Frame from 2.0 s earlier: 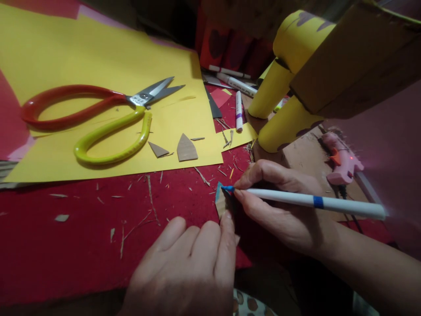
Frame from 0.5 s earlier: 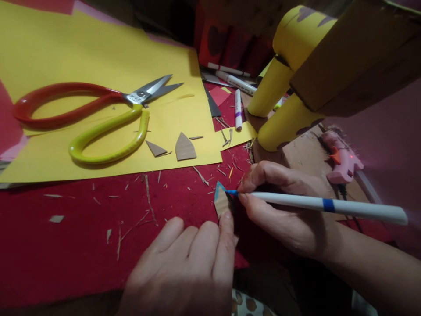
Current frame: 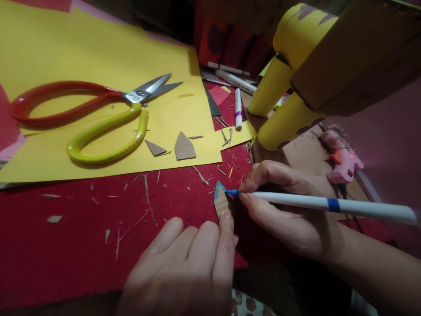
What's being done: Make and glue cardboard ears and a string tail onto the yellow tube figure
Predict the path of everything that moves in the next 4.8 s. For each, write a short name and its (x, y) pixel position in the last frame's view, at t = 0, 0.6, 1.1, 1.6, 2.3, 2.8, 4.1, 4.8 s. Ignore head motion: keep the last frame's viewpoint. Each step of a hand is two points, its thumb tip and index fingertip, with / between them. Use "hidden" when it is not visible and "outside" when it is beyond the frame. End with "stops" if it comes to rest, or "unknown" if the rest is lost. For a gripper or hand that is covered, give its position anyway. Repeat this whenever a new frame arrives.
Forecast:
white marker with blue tip: (318, 203) (330, 201) (319, 203) (313, 202) (312, 208) (305, 211) (305, 202) (304, 205)
right hand: (248, 196)/(248, 201) (255, 195)/(260, 203) (246, 196)/(246, 198) (246, 195)/(247, 199) (236, 200)/(243, 205) (232, 204)/(236, 210) (233, 209)/(240, 213) (232, 201)/(236, 205)

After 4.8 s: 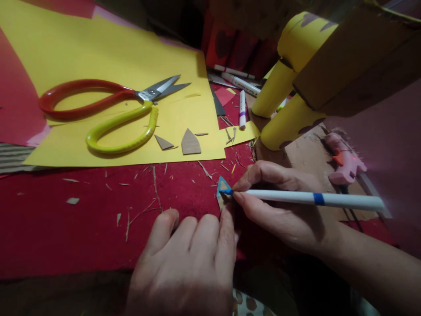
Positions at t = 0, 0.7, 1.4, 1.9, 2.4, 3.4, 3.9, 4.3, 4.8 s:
left hand: (219, 231)/(226, 209) (221, 232)/(228, 208) (233, 234)/(228, 208) (241, 242)/(229, 211) (240, 240)/(229, 211) stops
right hand: (234, 194)/(238, 197) (237, 194)/(244, 197) (239, 193)/(244, 196) (236, 199)/(240, 200) (240, 207)/(243, 209) (240, 206)/(243, 208) (238, 203)/(242, 205) stops

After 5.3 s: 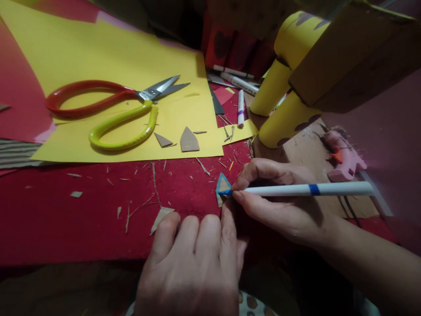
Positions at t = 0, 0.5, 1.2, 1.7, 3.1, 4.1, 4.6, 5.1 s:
white marker with blue tip: (297, 190) (298, 190) (303, 186) (308, 180) (296, 193) (298, 193) (300, 194) (298, 200)
blue-edged cardboard ear: (224, 189) (223, 189) (224, 189) (233, 191) (224, 196) stops
left hand: (234, 234)/(227, 204) (233, 236)/(226, 206) (232, 235)/(225, 207) (206, 200)/(217, 190) (222, 177)/(212, 181) stops
right hand: (233, 198)/(238, 199) (236, 200)/(239, 201) (237, 197)/(243, 198) (246, 189)/(255, 189) (242, 202)/(245, 202) (242, 203)/(246, 206) (243, 203)/(244, 204) (241, 210)/(242, 212)

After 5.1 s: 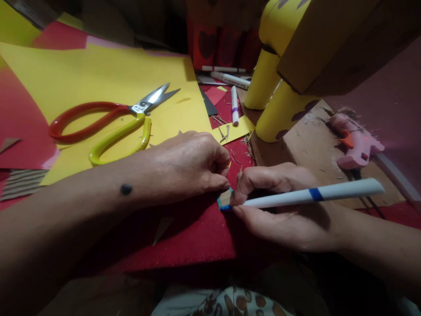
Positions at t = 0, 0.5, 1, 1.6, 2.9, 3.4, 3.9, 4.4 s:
white marker with blue tip: (301, 197) (303, 191) (307, 194) (306, 198) (315, 193) (311, 199) stops
right hand: (242, 213)/(242, 215) (242, 207)/(243, 208) (241, 210)/(243, 212) (244, 213)/(243, 215) (244, 206)/(250, 212) (244, 210)/(243, 214) (246, 208)/(246, 211) (241, 202)/(243, 205)

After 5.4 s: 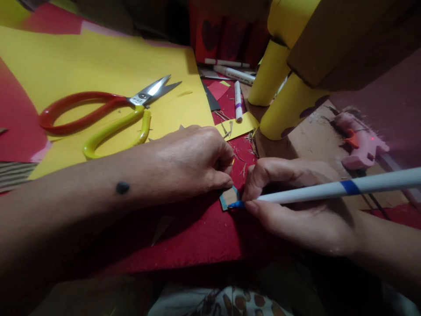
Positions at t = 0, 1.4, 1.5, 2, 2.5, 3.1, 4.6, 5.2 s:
white marker with blue tip: (328, 190) (326, 187) (329, 186) (324, 190) (321, 191) (322, 190) (339, 181) (355, 169)
left hand: (223, 180)/(214, 184) (224, 178)/(216, 187) (223, 172)/(216, 182) (228, 171)/(223, 176) (227, 179)/(223, 180) (226, 179)/(225, 180) (226, 178)/(223, 180) (234, 160)/(221, 174)
right hand: (252, 204)/(256, 210) (247, 198)/(252, 201) (248, 197)/(254, 202) (248, 197)/(251, 200) (244, 194)/(248, 199) (247, 195)/(250, 200) (258, 202)/(265, 208) (263, 193)/(278, 193)

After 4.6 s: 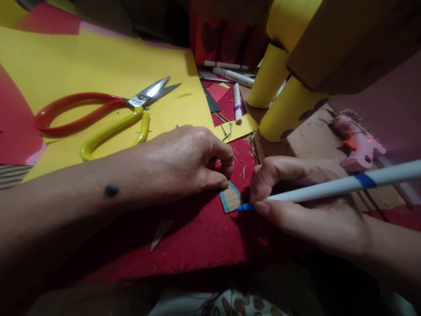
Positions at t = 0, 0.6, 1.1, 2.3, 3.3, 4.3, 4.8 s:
white marker with blue tip: (338, 186) (354, 175) (363, 171) (308, 187) (310, 188) (311, 187) (329, 180)
left hand: (225, 181)/(223, 183) (233, 163)/(220, 177) unknown
right hand: (257, 206)/(264, 212) (263, 197)/(278, 197) (265, 189)/(281, 189) (247, 182)/(248, 189) (249, 182)/(251, 190) (249, 183)/(251, 191) (258, 186)/(262, 191)

